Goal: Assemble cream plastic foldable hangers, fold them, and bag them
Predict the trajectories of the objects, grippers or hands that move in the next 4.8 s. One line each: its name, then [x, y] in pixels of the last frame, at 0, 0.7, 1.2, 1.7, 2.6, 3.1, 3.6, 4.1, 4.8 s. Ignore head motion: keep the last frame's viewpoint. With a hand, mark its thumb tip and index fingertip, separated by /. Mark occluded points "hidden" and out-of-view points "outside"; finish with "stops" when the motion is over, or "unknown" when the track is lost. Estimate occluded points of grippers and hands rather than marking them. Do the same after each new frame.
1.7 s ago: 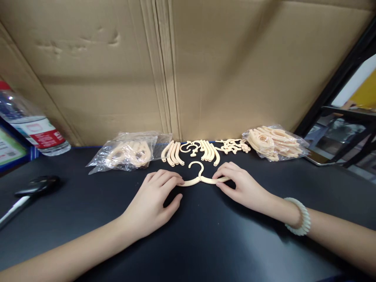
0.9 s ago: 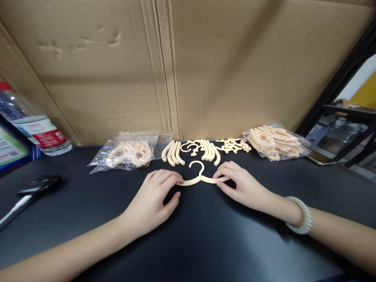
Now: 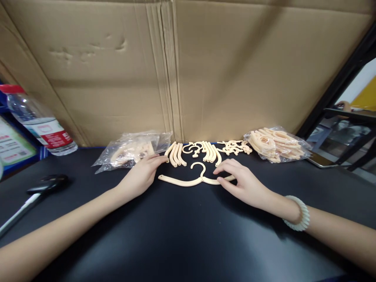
cream hanger arm: [167, 153] [167, 165] [184, 169] [177, 172] [167, 195] [166, 199] [167, 200] [167, 202] [167, 206]
cream hanger hook: hidden [196, 152] [211, 140] [207, 173] [200, 168] [201, 168] [202, 167] [203, 168] [199, 169]
left hand: [159, 164]/[168, 160] [162, 166]/[172, 163] [186, 186]/[187, 193] [186, 186]/[177, 164] [192, 196]/[181, 201] [191, 197]/[182, 204] [190, 196]/[182, 205] [190, 198]/[182, 206] [193, 201]/[181, 210]
right hand: [221, 179]/[215, 178] [196, 156]/[192, 155] [213, 137]/[208, 138] [206, 171]/[209, 168] [197, 189]/[198, 191] [196, 188]/[201, 190] [197, 187]/[204, 190] [196, 188]/[204, 191] [193, 192]/[203, 193]

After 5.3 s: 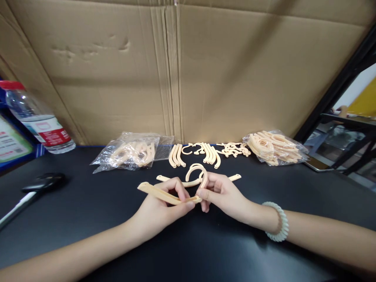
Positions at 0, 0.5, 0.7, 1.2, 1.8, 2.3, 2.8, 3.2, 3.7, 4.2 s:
cream hanger arm: [166, 197] [170, 183] [168, 181] [164, 180] [160, 182] [162, 188] [164, 188] [167, 188] [167, 182] [162, 171]
cream hanger hook: [200, 170] [199, 169] [200, 168] [198, 166] [177, 178] [176, 186] [178, 189] [179, 189] [189, 173] [180, 159]
cream hanger arm: [218, 157] [218, 157] [218, 157] [220, 149] [201, 166] [203, 161] [207, 170] [204, 180] [209, 174] [218, 176]
left hand: [195, 200]/[180, 205] [195, 196]/[179, 190] [194, 193]/[181, 187] [192, 191]/[192, 180] [192, 194]/[187, 192] [194, 199]/[189, 196] [195, 202]/[190, 201] [196, 205]/[190, 202] [196, 198]/[189, 196] [177, 174]/[165, 165]
right hand: [194, 193]/[202, 195] [196, 189]/[198, 189] [212, 165]/[209, 167] [222, 153]/[218, 155] [208, 171]/[204, 172] [199, 186]/[200, 177] [196, 194]/[192, 195] [196, 202]/[192, 201] [193, 199]/[193, 196] [221, 166]/[228, 166]

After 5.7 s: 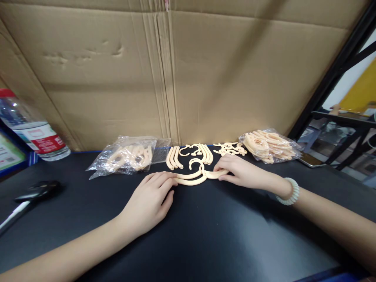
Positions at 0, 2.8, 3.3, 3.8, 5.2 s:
cream hanger arm: [216, 177] [235, 177] stops
cream hanger arm: [168, 159] [168, 159] [168, 159] [168, 159] [197, 178]
cream hanger hook: [183, 150] [183, 150] [183, 150] [183, 150] [220, 182]
left hand: [172, 190]/[179, 187] [176, 191]/[183, 188] [176, 191]/[183, 188] [172, 178]/[176, 168] [187, 198]/[195, 206]

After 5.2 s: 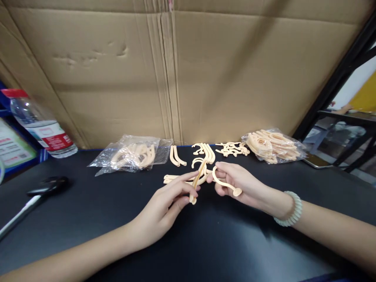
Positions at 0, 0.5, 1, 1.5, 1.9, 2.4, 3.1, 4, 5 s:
cream hanger arm: [198, 177] [187, 172] [168, 186] [165, 197] [165, 205] [167, 205] [169, 203] [171, 183] [168, 181]
cream hanger hook: [221, 181] [206, 182] [212, 174] [209, 184] [203, 177] [202, 175] [202, 175] [207, 175] [184, 168]
left hand: [188, 196]/[195, 204] [190, 193]/[183, 192] [191, 198]/[184, 199] [188, 199]/[187, 210] [187, 202]/[189, 214] [187, 203]/[190, 216] [190, 202]/[191, 216] [192, 194]/[181, 189] [193, 194]/[186, 188]
right hand: [213, 163]/[213, 174] [208, 176]/[198, 168] [203, 191]/[204, 186] [198, 196]/[200, 195] [196, 197]/[197, 197] [195, 199]/[200, 195] [197, 196]/[200, 199] [195, 192]/[198, 196] [218, 160]/[214, 165]

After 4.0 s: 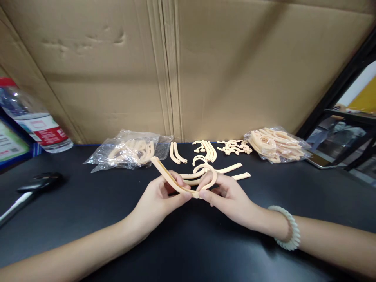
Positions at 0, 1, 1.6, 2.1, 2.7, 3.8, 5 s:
cream hanger arm: [171, 181] [167, 180] [163, 181] [160, 183] [162, 191] [176, 193] [189, 182]
cream hanger hook: [210, 174] [186, 166] [185, 170] [183, 177] [181, 194] [196, 183] [201, 162]
cream hanger arm: [214, 152] [216, 149] [206, 147] [213, 158] [206, 176] [226, 187] [219, 182]
left hand: [194, 193]/[182, 188] [196, 193]/[187, 186] [195, 196]/[191, 192] [195, 197]/[189, 195] [196, 208]/[196, 205] [180, 178]/[170, 165] [187, 209]/[199, 200]
right hand: [198, 191]/[201, 195] [221, 157]/[216, 162] [219, 164]/[214, 166] [208, 177]/[204, 178] [197, 198]/[196, 197] [225, 163]/[227, 162] [228, 180]/[232, 185]

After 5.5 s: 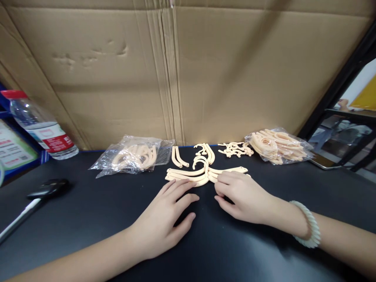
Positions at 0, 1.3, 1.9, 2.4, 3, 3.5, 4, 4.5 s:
cream hanger arm: [174, 158] [174, 158] [174, 158] [174, 158] [174, 158] [169, 162] [161, 163] [183, 190]
cream hanger hook: [199, 147] [199, 147] [199, 147] [199, 147] [199, 147] [199, 147] [195, 145] [222, 156]
left hand: [191, 212]/[202, 202] [191, 214]/[201, 202] [191, 213]/[201, 202] [183, 181]/[187, 168] [169, 166]/[179, 160] [169, 167]/[176, 169] [161, 165]/[168, 163] [191, 196]/[200, 207]
right hand: [219, 195]/[224, 200] [215, 196]/[221, 202] [216, 196]/[220, 202] [215, 197]/[221, 203] [213, 195]/[220, 201] [206, 151]/[201, 153] [196, 148]/[195, 149] [214, 142]/[214, 144]

